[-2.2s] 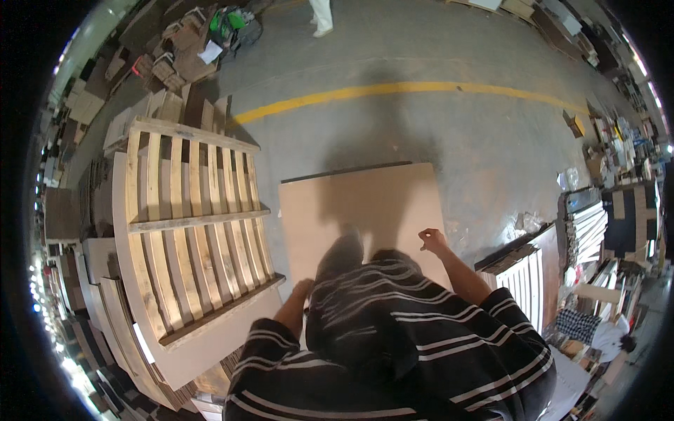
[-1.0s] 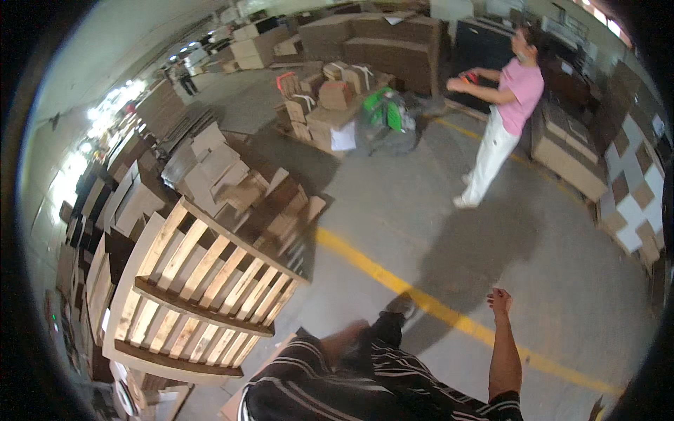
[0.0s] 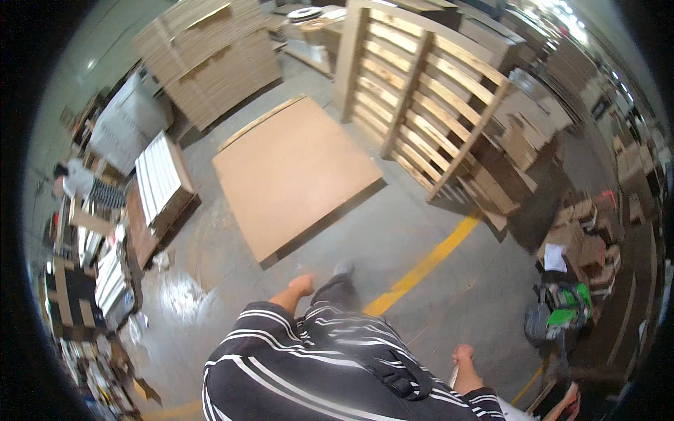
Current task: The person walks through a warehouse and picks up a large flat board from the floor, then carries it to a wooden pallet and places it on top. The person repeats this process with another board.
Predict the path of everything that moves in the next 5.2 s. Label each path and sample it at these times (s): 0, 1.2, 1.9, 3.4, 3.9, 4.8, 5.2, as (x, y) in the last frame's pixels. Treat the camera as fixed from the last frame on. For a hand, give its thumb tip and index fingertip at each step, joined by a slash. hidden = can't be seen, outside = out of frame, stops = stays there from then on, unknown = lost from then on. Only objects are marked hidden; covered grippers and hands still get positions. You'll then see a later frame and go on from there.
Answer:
left hand: (308, 289)/(309, 286) (268, 275)/(272, 273) (271, 240)/(272, 238) (251, 264)/(252, 262) (244, 254)/(246, 252) (235, 235)/(229, 232) (253, 237)/(241, 239)
right hand: (459, 345)/(457, 347) (371, 237)/(374, 241) (361, 204)/(365, 209) (352, 209)/(354, 212) (357, 218)/(359, 222) (377, 188)/(381, 188) (379, 162)/(385, 161)

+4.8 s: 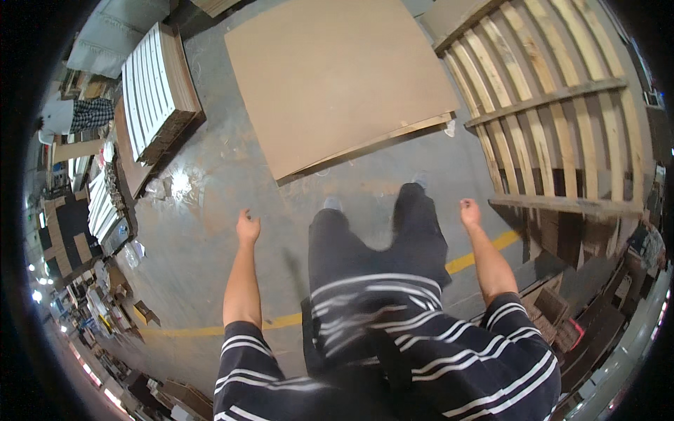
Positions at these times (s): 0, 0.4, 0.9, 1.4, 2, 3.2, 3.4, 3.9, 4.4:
large flat brown board: (337, 79) (337, 79) (358, 90) (360, 100) (354, 90) (339, 85) (343, 87) (346, 79) (330, 75)
left hand: (256, 218)/(246, 209) (275, 191)/(258, 189) (262, 182)/(259, 190) (254, 187)/(255, 189) (262, 190)/(264, 192) (294, 175)/(296, 173) (299, 180)/(301, 178) (291, 176)/(293, 174) (286, 165)/(285, 164)
right hand: (461, 202)/(465, 200) (464, 137)/(470, 137) (457, 103)/(466, 102) (461, 111)/(463, 112) (466, 119)/(465, 120) (440, 124)/(435, 124) (442, 126)/(438, 126) (433, 117)/(431, 117) (424, 102)/(423, 103)

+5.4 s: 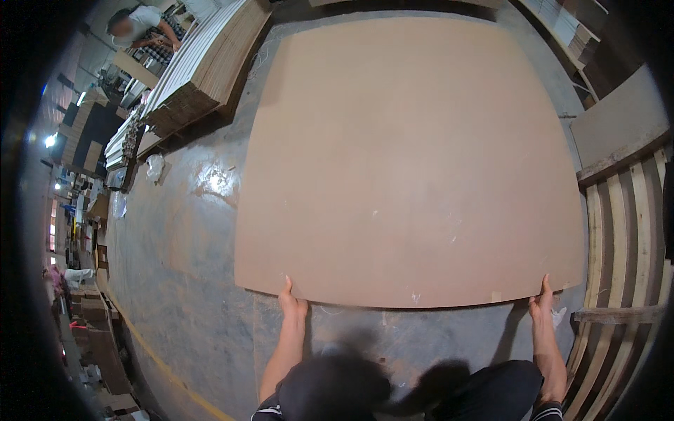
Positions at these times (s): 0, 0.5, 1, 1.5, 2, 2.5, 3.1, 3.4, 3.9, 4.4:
large flat brown board: (411, 158) (405, 140) (405, 140) (405, 140) (405, 140) (426, 138) (428, 170) (417, 177) (406, 154) (406, 154)
left hand: (285, 276)/(292, 270) (292, 265)/(298, 264) outside outside (288, 284)/(281, 290) (289, 243)/(291, 239) (290, 294)/(289, 288) (286, 310)/(289, 304) (275, 387)/(277, 385) outside/(171, 420)
right hand: (549, 273)/(540, 271) (543, 261)/(532, 273) outside unknown

